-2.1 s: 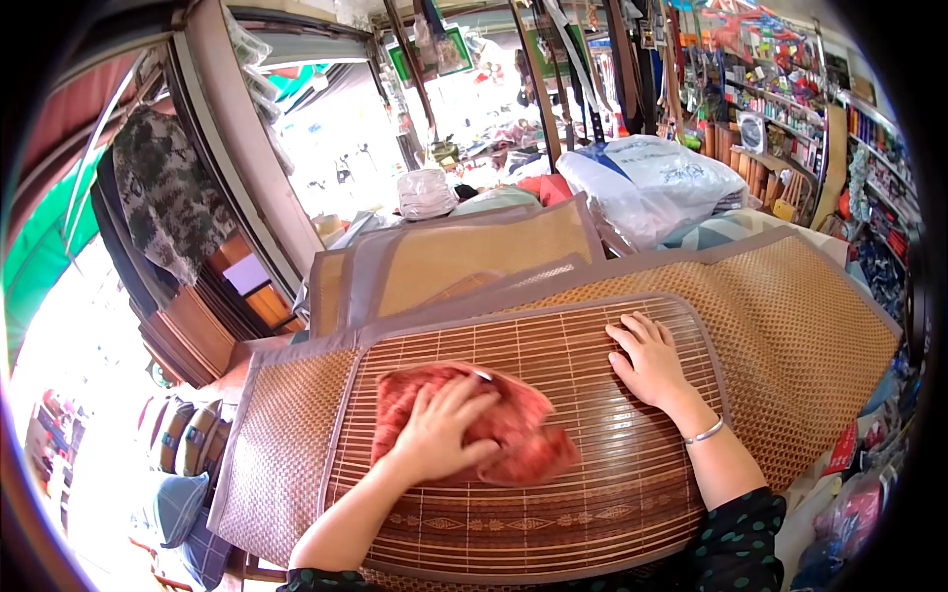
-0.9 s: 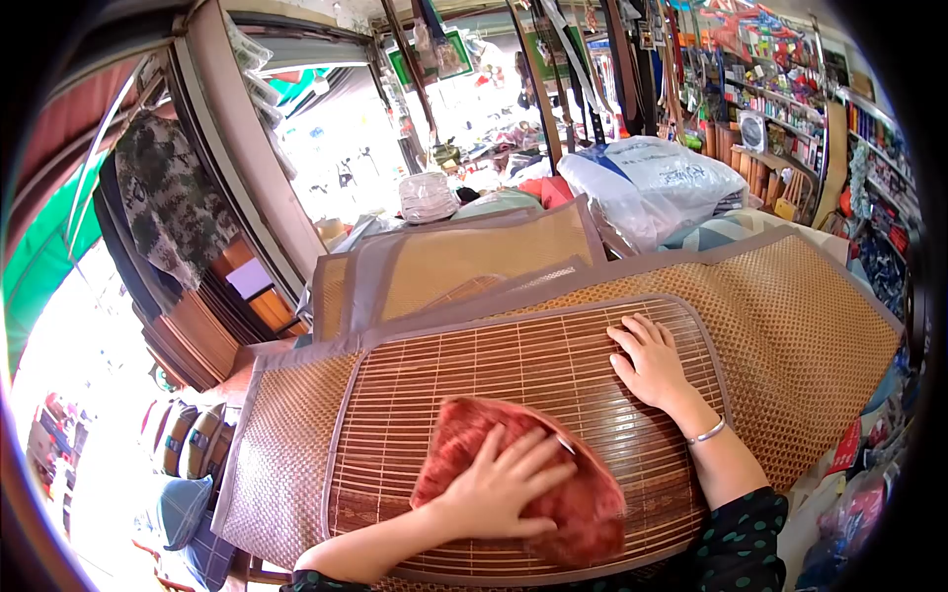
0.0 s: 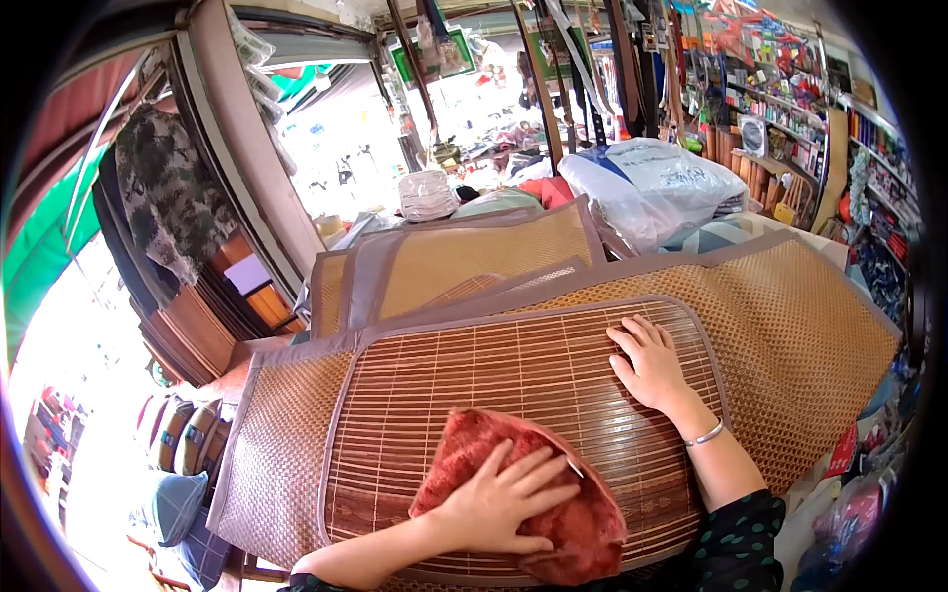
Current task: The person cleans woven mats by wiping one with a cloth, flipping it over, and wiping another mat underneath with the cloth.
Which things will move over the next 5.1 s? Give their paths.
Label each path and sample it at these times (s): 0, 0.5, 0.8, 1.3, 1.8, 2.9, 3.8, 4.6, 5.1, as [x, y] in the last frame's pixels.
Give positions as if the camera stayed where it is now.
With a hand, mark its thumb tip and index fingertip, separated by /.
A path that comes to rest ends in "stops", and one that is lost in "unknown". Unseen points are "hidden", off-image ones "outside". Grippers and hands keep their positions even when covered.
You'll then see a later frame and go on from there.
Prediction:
red cloth: [521, 493] [482, 440] [514, 491] [496, 457] [472, 428] [505, 467] [449, 513] [404, 469] [471, 460]
left hand: [549, 543]/[574, 483] [505, 473]/[507, 413] [543, 539]/[567, 480] [522, 493]/[529, 435] [498, 453]/[494, 397] [537, 505]/[548, 446] [479, 556]/[483, 494] [428, 494]/[413, 439] [492, 493]/[496, 435]

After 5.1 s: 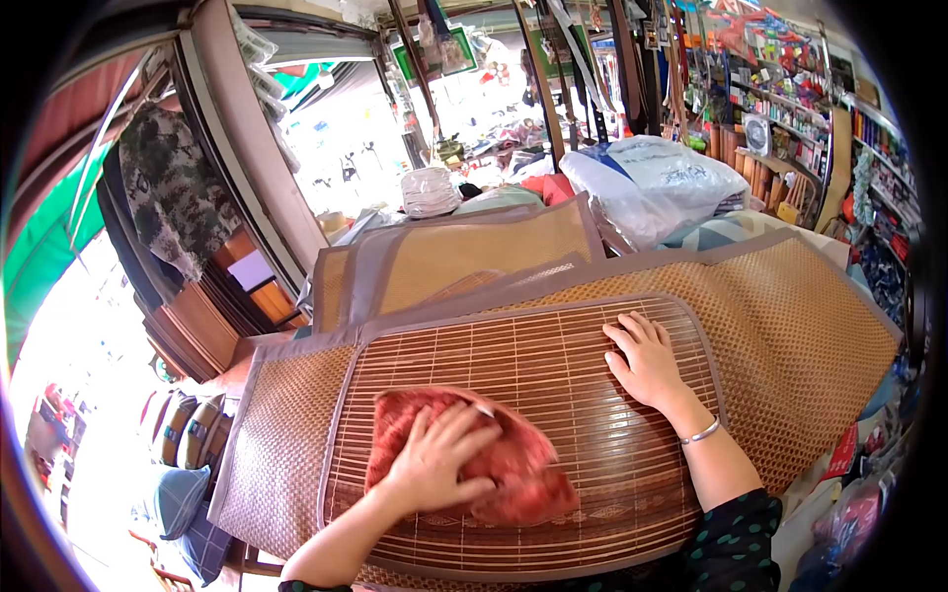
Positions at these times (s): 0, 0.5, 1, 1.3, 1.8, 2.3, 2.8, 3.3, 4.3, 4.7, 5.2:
red cloth: [467, 453] [507, 428] [486, 373] [530, 415] [474, 373] [537, 427] [485, 384] [488, 382] [463, 374] [545, 444] [484, 385]
left hand: [487, 485]/[491, 428] [537, 461]/[543, 402] [511, 386]/[504, 343] [567, 462]/[581, 402] [506, 392]/[496, 348] [559, 458]/[573, 400] [521, 413]/[517, 360] [511, 401]/[507, 353] [492, 388]/[478, 345] [574, 498]/[600, 438] [512, 405]/[505, 355]

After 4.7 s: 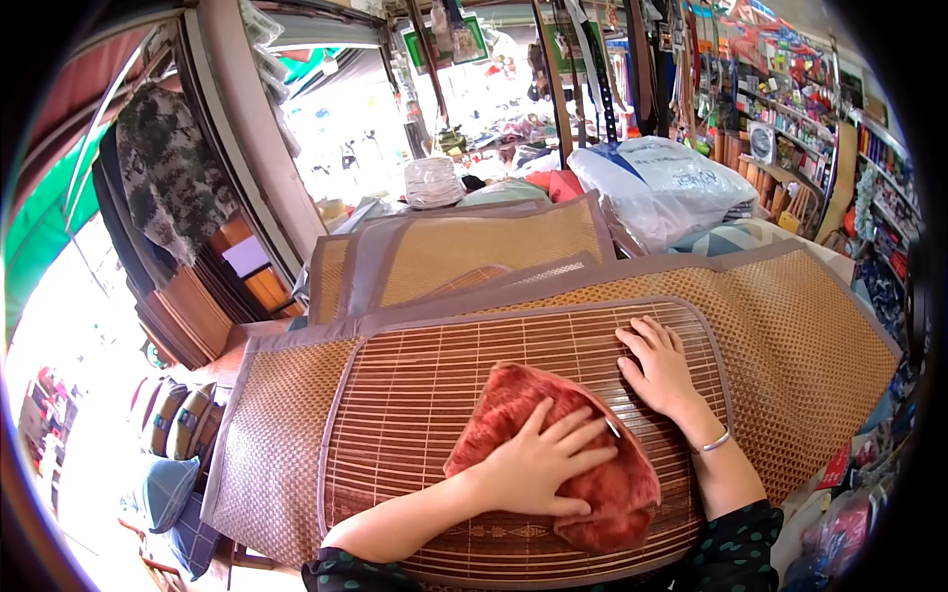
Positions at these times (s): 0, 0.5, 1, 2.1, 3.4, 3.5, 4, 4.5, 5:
red cloth: [555, 451] [492, 387] [553, 448] [548, 443] [579, 410] [553, 458] [651, 352] [550, 472] [587, 406]
left hand: [584, 508]/[612, 446] [521, 410]/[514, 357] [582, 498]/[609, 437] [478, 374]/[471, 340] stops

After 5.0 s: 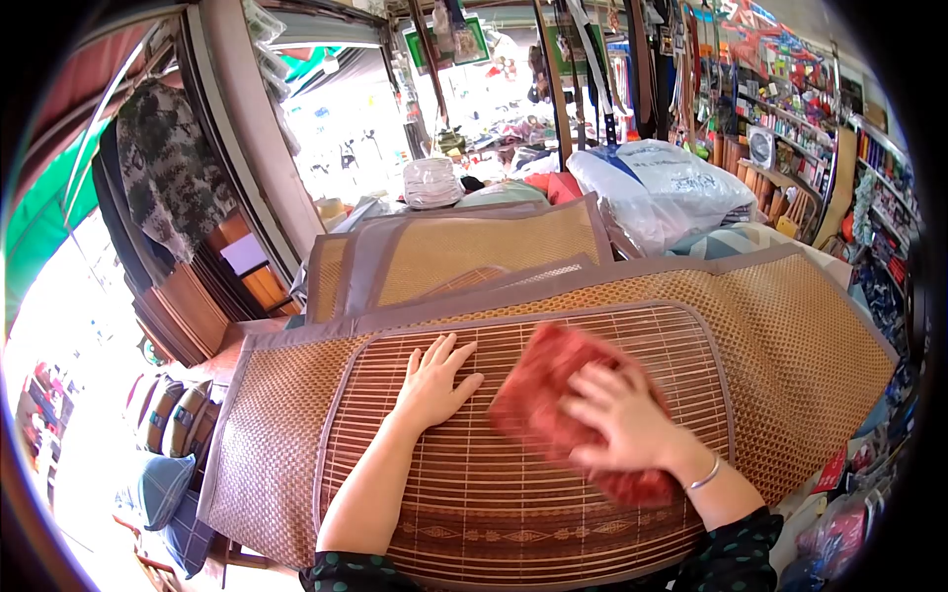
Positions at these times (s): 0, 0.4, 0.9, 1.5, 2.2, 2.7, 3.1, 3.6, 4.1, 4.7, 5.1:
red cloth: [584, 407] [582, 407] [574, 420] [628, 372] [630, 368] [557, 451] [621, 380] [617, 375] [586, 423] [593, 434] [606, 414]
small tan woven mat with floral pattern: [478, 259] [478, 259] [478, 259] [478, 259] [478, 259] [478, 259] [478, 259] [481, 255] [481, 262] [389, 183] [262, 116]
right hand: [573, 457]/[566, 400] [577, 445]/[568, 397] [571, 467]/[559, 415] [611, 410]/[615, 360] [620, 396]/[622, 350] [559, 498]/[537, 449] [609, 413]/[611, 365] [614, 411]/[612, 363] [574, 479]/[557, 427] [582, 487]/[563, 437] [588, 443]/[582, 379]

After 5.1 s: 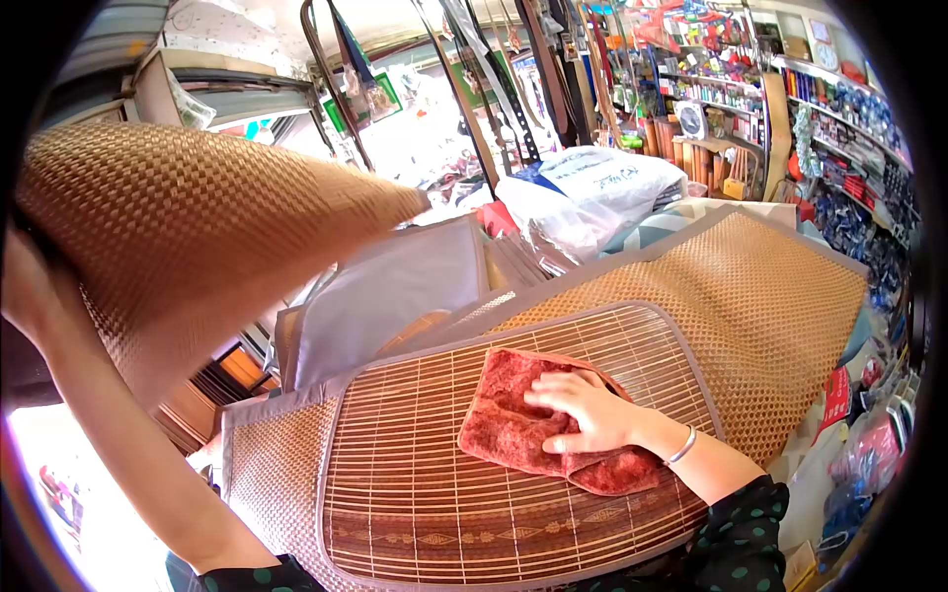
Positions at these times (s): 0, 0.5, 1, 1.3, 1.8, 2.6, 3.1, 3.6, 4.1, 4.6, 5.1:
red cloth: [551, 420] [573, 423] [573, 423] [573, 423] hidden hidden [743, 432] [691, 373] [585, 359] [528, 453] [604, 364]
small tan woven mat with floral pattern: [200, 229] [252, 491] [311, 473] [356, 457] [523, 407] [508, 430] [515, 425] [522, 433] stops
right hand: [544, 449]/[528, 394] [542, 401]/[448, 418] [426, 508]/[403, 508] [430, 503]/[414, 496] [701, 257]/[694, 238] [630, 422]/[620, 425] [755, 365]/[750, 356] [706, 403]/[700, 348] [540, 400]/[543, 358] [524, 524]/[499, 481] [572, 413]/[571, 373]

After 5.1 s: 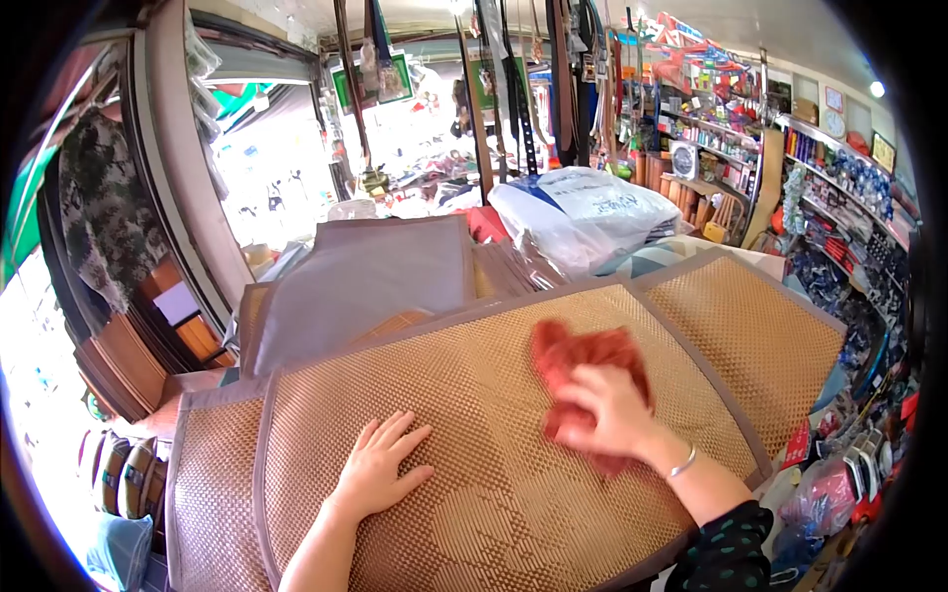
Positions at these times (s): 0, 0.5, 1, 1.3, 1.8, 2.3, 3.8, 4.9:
red cloth: [592, 388] [642, 345] [527, 445] [650, 349] [542, 432] [527, 412] [518, 420] [589, 348]
right hand: [562, 435]/[564, 394] [609, 367]/[620, 342] [538, 505]/[521, 465] [618, 365]/[631, 342] [542, 488]/[529, 450] [516, 449]/[516, 412] [511, 503]/[495, 457] [575, 371]/[585, 336]

